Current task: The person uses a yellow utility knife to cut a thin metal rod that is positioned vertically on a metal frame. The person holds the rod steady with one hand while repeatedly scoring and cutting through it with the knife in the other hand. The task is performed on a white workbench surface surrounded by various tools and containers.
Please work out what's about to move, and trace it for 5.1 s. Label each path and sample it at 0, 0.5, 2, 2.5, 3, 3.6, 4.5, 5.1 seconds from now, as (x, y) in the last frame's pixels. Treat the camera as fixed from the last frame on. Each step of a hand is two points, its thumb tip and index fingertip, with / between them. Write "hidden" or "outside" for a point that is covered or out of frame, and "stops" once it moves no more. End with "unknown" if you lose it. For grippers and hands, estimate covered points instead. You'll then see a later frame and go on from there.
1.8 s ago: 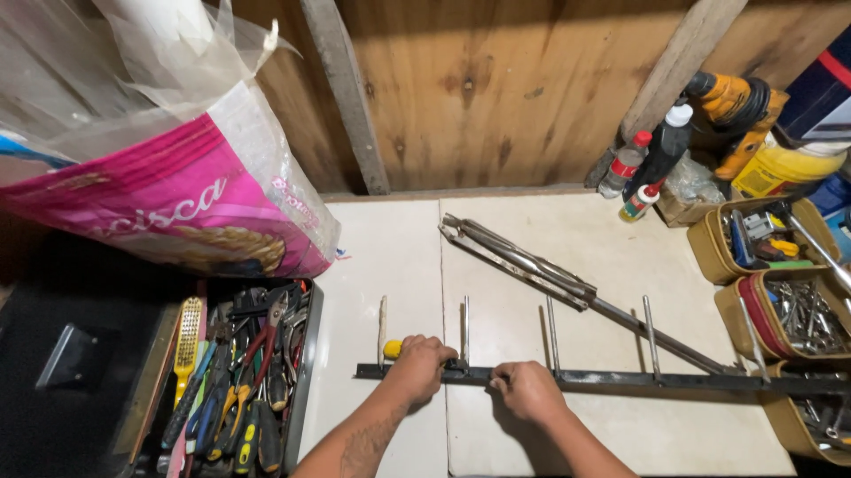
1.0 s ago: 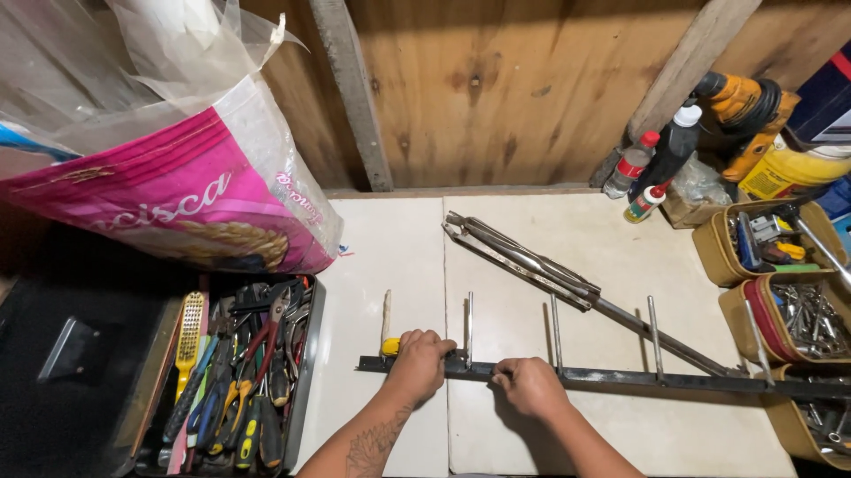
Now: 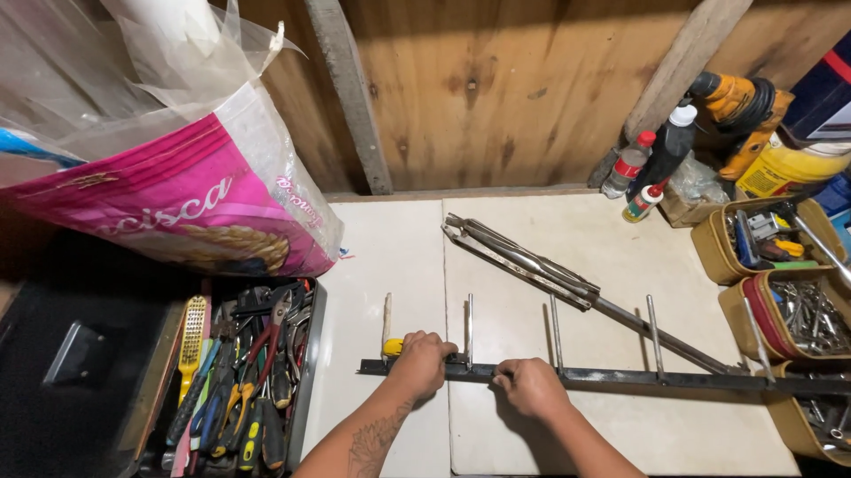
yellow utility knife: (396, 348) (398, 348) (448, 349) (388, 376) (386, 379) (449, 354) (463, 344) (466, 346)
left hand: (436, 359)/(457, 350) (435, 362)/(458, 353) (462, 373)/(448, 348) (444, 379)/(461, 366) (422, 385)/(455, 364) (453, 369)/(452, 342) (474, 364)/(459, 336) (465, 363)/(465, 336)
right hand: (499, 377)/(498, 380) (498, 378)/(498, 381) (472, 373)/(478, 370) (482, 372)/(477, 377) (481, 369)/(478, 377) (478, 366)/(482, 372) (510, 356)/(499, 348) (510, 354)/(500, 350)

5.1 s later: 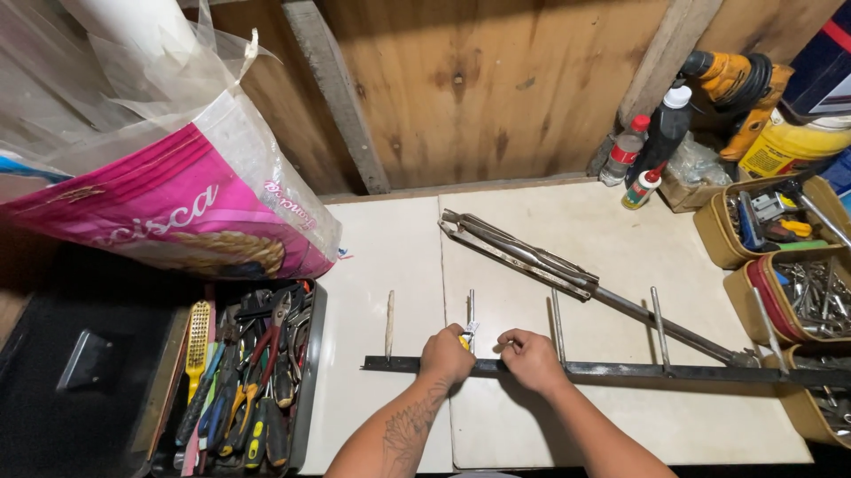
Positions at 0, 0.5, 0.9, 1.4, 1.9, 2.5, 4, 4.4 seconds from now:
yellow utility knife: (464, 343) (445, 334) (434, 337) (458, 330) (437, 334) (460, 346) (459, 329) (450, 344)
white tape scraps: (509, 344) (510, 344) (490, 344) hidden hidden hidden (496, 349) hidden
left hand: (464, 360)/(463, 333) (444, 349)/(441, 329) (451, 341)/(440, 322) (468, 332)/(459, 314) (450, 340)/(438, 321) (460, 360)/(461, 338) (483, 346)/(468, 315) (451, 350)/(451, 339)
right hand: (510, 350)/(499, 345) (508, 350)/(499, 344) (489, 341)/(483, 339) (477, 336)/(467, 323) (502, 339)/(493, 325) (509, 333)/(494, 317) (488, 339)/(488, 308) (499, 334)/(493, 327)

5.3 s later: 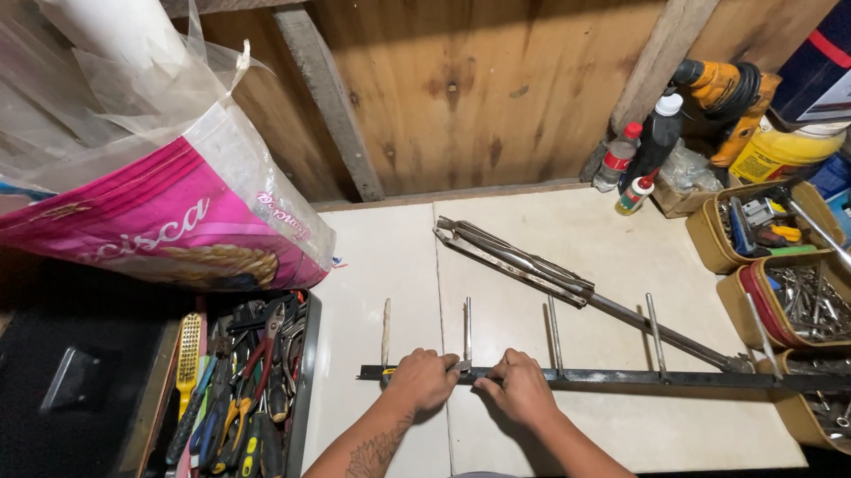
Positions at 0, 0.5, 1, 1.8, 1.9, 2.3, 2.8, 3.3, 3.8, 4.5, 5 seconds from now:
yellow utility knife: (452, 368) (454, 366) (451, 355) (448, 365) (447, 368) (442, 335) (449, 331) (448, 330) (440, 335) stops
left hand: (459, 369)/(457, 359) (459, 366)/(456, 360) (450, 360)/(450, 345) (453, 369)/(454, 355) (451, 373)/(453, 357) (451, 341)/(452, 333) (462, 348)/(457, 332) (463, 348)/(454, 326) (462, 350)/(454, 333) (458, 349)/(454, 333) (466, 358)/(455, 341)
right hand: (476, 382)/(488, 378) (477, 383)/(488, 379) (477, 395)/(496, 395) (477, 379)/(486, 378) stops

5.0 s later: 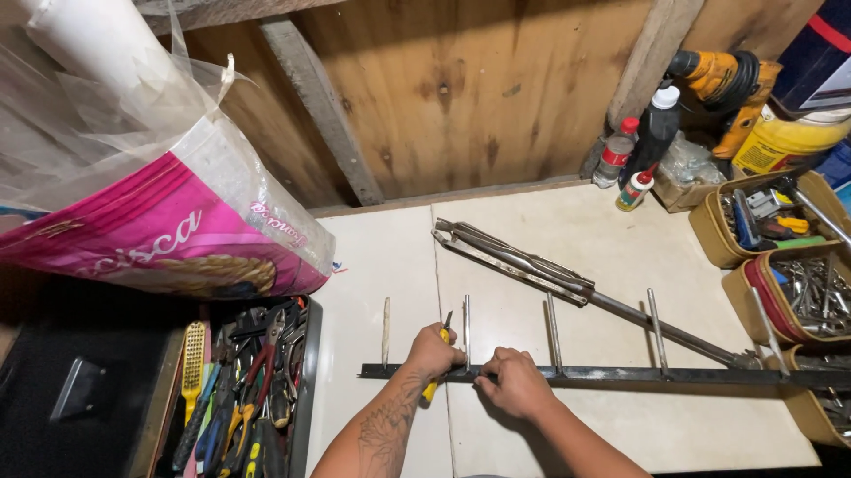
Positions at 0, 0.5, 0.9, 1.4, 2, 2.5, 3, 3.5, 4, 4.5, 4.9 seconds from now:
yellow utility knife: (444, 339) (448, 337) (450, 337) (451, 337) (450, 335) (443, 336) (436, 331) (453, 324) (449, 328) (445, 338) (446, 347)
left hand: (465, 359)/(455, 341) (463, 356)/(457, 340) (461, 354)/(457, 340) (462, 354)/(459, 339) (463, 352)/(457, 338) (461, 353)/(454, 338) (464, 342)/(447, 331) (481, 338)/(465, 324) (482, 339)/(463, 327) (457, 344)/(457, 335) (458, 354)/(452, 332)
right hand: (478, 380)/(482, 378) (476, 379)/(481, 376) (477, 380)/(479, 377) (477, 380)/(478, 376) (478, 378)/(480, 375) (478, 379)/(480, 374) (495, 349)/(483, 350) (489, 336)/(471, 328) (486, 340)/(476, 327) (497, 334)/(480, 335) (487, 345)/(468, 342)

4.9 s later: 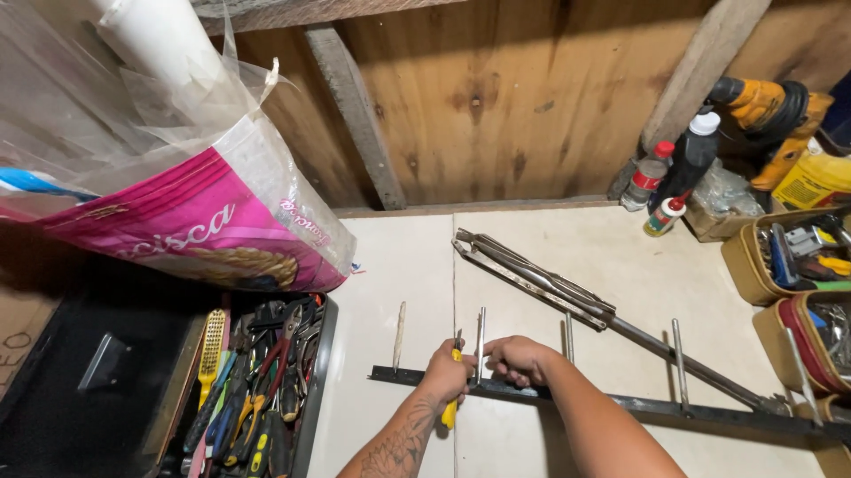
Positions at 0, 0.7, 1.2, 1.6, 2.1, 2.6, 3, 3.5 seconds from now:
yellow utility knife: (456, 358) (452, 377) (458, 382) (458, 382) (455, 379) (447, 343) (436, 343) (410, 370)
white tape scraps: hidden hidden hidden hidden (503, 359) (478, 352) (463, 360) (430, 373)
left hand: (468, 367)/(464, 344) (461, 390)/(448, 383) (461, 391)/(451, 383) (461, 392)/(449, 383) (460, 389)/(447, 383) (460, 349)/(460, 340) (444, 351)/(445, 344) (433, 382)/(426, 362)
right hand: (497, 361)/(479, 356) (491, 367)/(487, 369) (489, 366)/(489, 368) (495, 367)/(491, 368) (509, 356)/(504, 356) (484, 337)/(485, 352) (466, 361)/(444, 341) (445, 365)/(438, 351)

